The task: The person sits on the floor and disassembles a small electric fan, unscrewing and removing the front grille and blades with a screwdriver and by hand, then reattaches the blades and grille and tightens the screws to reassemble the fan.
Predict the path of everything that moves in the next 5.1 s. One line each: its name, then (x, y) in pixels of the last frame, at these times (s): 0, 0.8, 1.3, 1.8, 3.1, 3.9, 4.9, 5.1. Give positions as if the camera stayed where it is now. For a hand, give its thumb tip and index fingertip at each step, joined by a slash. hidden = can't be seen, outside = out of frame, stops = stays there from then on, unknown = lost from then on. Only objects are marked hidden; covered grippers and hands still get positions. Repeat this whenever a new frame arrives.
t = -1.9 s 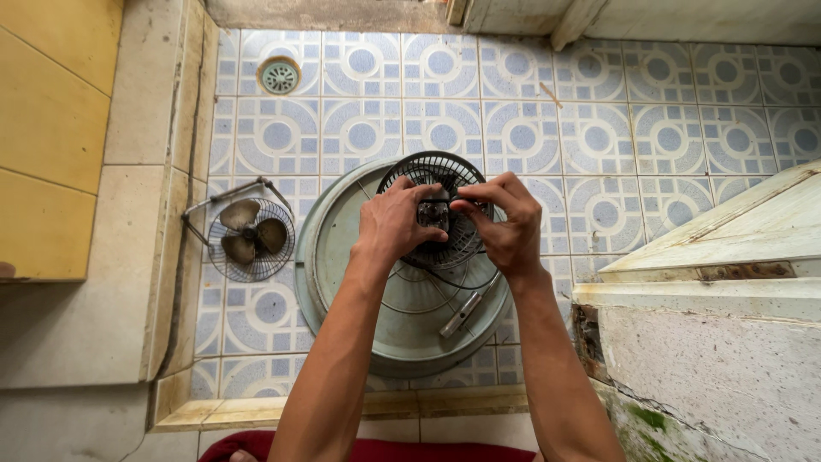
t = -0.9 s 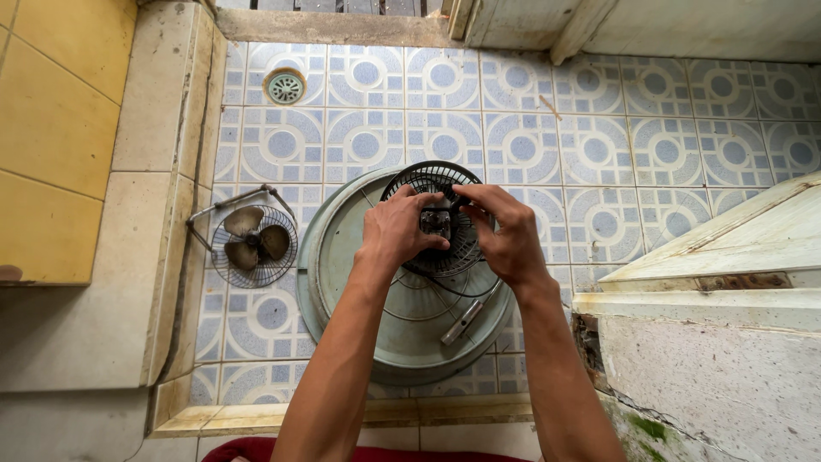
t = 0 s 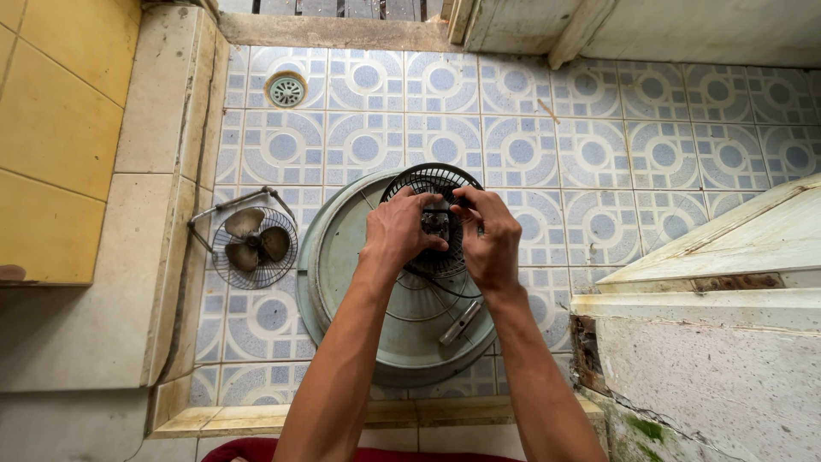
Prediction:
black-handled screwdriver: (459, 205) (459, 210) (473, 203) (472, 205) (414, 208) stops
left hand: (443, 252)/(438, 196) (443, 252)/(438, 197) (442, 250)/(409, 206) (432, 250)/(415, 231) (434, 250)/(418, 230) (435, 250)/(418, 232) (420, 223)/(386, 193) (417, 225)/(386, 185)
right hand: (466, 209)/(456, 187) (457, 214)/(451, 200) (465, 211)/(465, 192) (463, 210)/(470, 196) (415, 216)/(403, 187) (415, 215)/(415, 192) (417, 210)/(408, 194) (416, 206)/(412, 190)

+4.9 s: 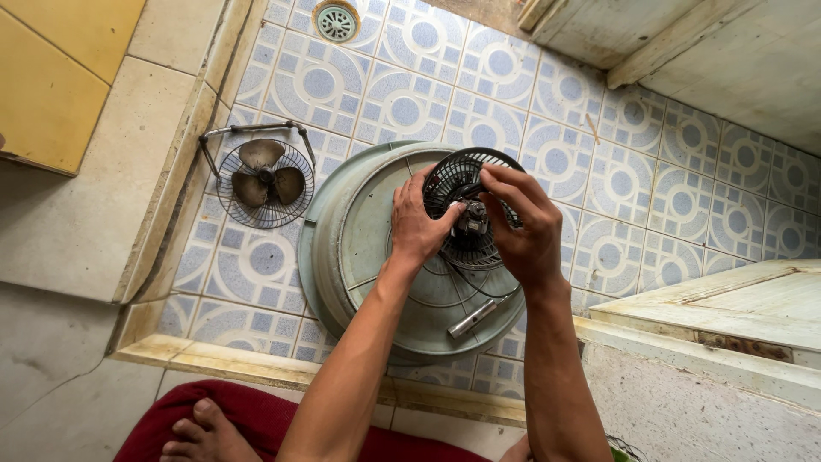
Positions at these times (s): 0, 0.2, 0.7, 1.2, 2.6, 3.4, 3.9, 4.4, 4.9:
left hand: (461, 206)/(434, 165) (460, 208)/(443, 157) (463, 208)/(463, 186) stops
right hand: (481, 195)/(482, 176) (477, 190)/(482, 173) (478, 195)/(481, 171) (487, 194)/(479, 165) (482, 200)/(479, 178) (487, 202)/(491, 174) (487, 192)/(483, 168) (481, 192)/(479, 163) (493, 188)/(493, 162)

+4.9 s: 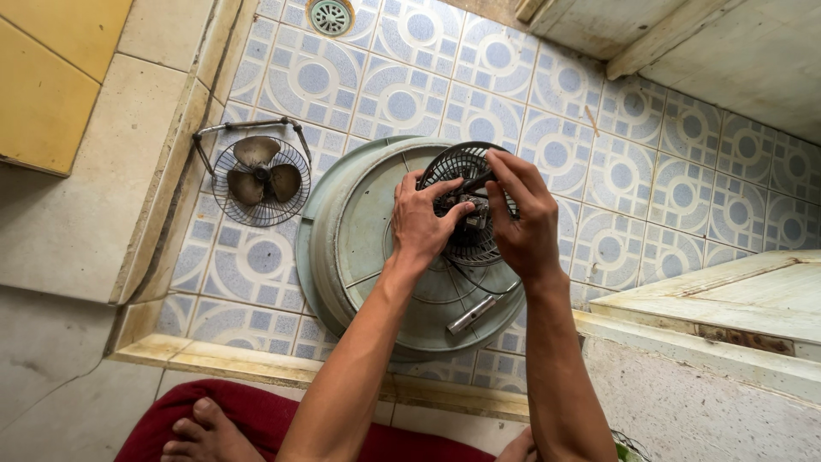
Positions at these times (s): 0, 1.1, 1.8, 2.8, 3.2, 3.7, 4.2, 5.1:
right hand: (490, 183)/(490, 156) (483, 191)/(472, 164) (484, 176)/(480, 153) (473, 186)/(476, 167) (491, 186)/(480, 163) (474, 190)/(470, 170) (480, 190)/(480, 173) (480, 184)/(478, 168)

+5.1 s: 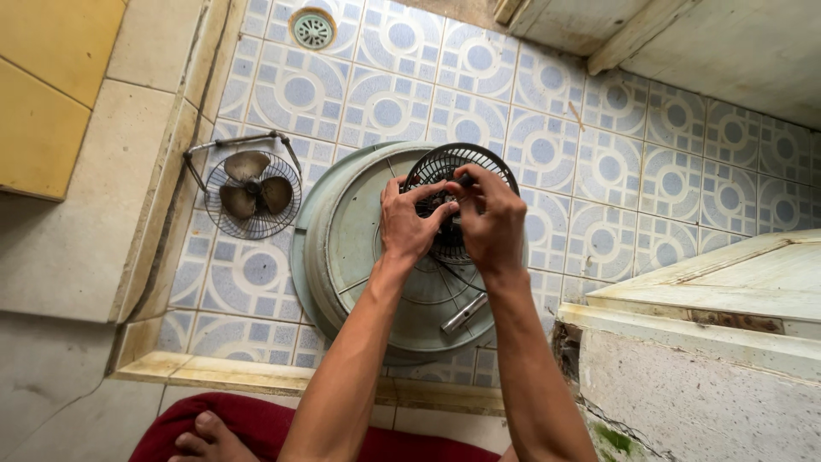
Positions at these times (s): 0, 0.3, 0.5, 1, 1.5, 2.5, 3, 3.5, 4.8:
left hand: (454, 209)/(442, 184) (448, 207)/(441, 182) (449, 207)/(441, 181) (453, 208)/(441, 181) (450, 205)/(439, 168) (446, 206)/(439, 179) stops
right hand: (462, 184)/(459, 169) (460, 199)/(452, 182) (459, 198)/(454, 183) (456, 187)/(459, 177) (451, 180)/(456, 171) (453, 186)/(454, 174) (456, 187)/(461, 178) (454, 193)/(461, 182) (458, 204)/(457, 192)

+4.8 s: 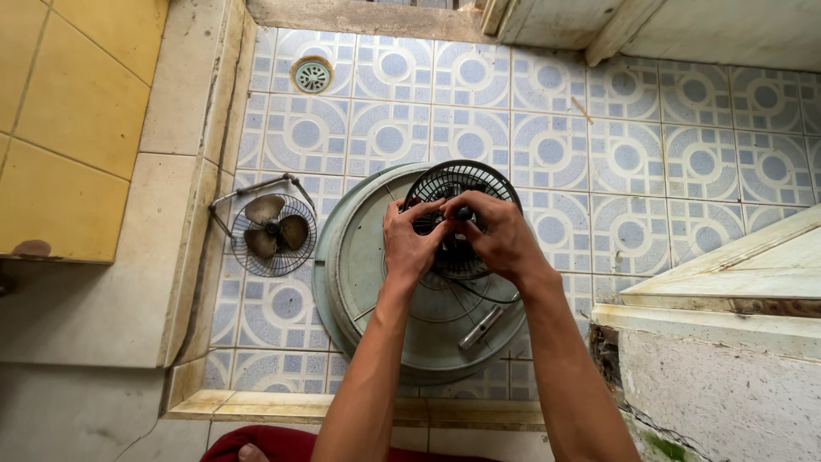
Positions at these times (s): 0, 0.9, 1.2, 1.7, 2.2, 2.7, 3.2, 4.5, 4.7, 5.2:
black-handled screwdriver: (462, 213) (527, 196) (538, 210) (534, 219) (540, 218) (528, 216) (531, 206) (450, 196) (447, 201) (461, 199)
metal screwdriver bit: hidden (464, 217) (471, 223) (493, 218) (495, 221) (487, 220) (475, 212) hidden hidden hidden
left hand: (450, 225)/(439, 201) (454, 223)/(438, 200) (463, 229)/(462, 198) (469, 228)/(484, 213) (475, 229)/(486, 218) (490, 225)/(489, 210) (465, 215)/(458, 199) (453, 242)/(437, 229) stops
right hand: (453, 222)/(450, 211) (515, 192)/(516, 190) (529, 205)/(533, 198) (537, 217)/(535, 208) (557, 216)/(547, 209) (530, 219)/(528, 205) (534, 210)/(533, 195) (441, 208)/(438, 185) (448, 210)/(431, 182) (447, 195)/(445, 189)

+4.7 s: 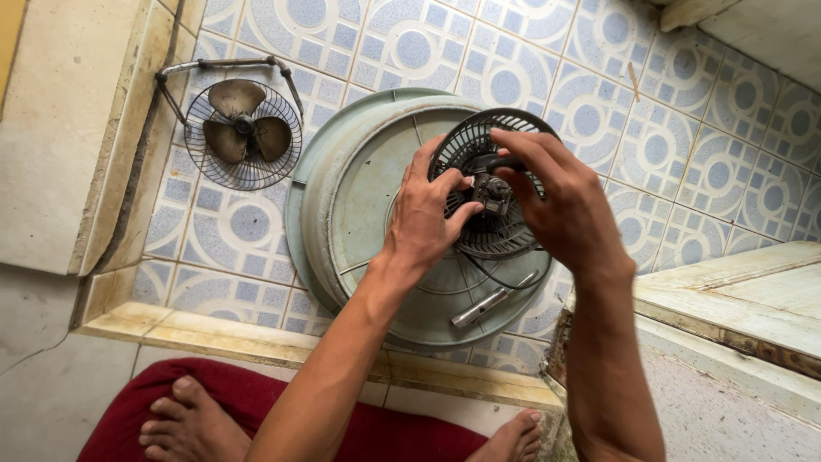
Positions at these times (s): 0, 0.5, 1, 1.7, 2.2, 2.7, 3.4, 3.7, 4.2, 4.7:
black-handled screwdriver: (503, 163) (520, 165) (520, 174) (558, 221) hidden hidden hidden hidden hidden hidden
three-bladed metal fan propeller: (244, 126) (244, 126) (244, 126) (244, 126) (244, 126) (244, 126) (244, 126) (244, 119) (222, 74) (363, 84)
left hand: (478, 209)/(463, 186) (477, 206)/(465, 184) (473, 207)/(476, 167) (472, 218)/(464, 157) (464, 215)/(448, 156) (342, 126)/(286, 48) (228, 126)/(198, 92) (240, 149)/(215, 105) (236, 82)/(217, 77) (384, 116)/(357, 31)
right hand: (497, 174)/(493, 134) (504, 155)/(505, 147) (504, 172)/(510, 160) (539, 231)/(552, 226) (555, 226)/(597, 206) (365, 112)/(406, 29) (236, 129)/(223, 68) (267, 143)/(257, 108) (251, 102)/(246, 90) (402, 130)/(405, 120)

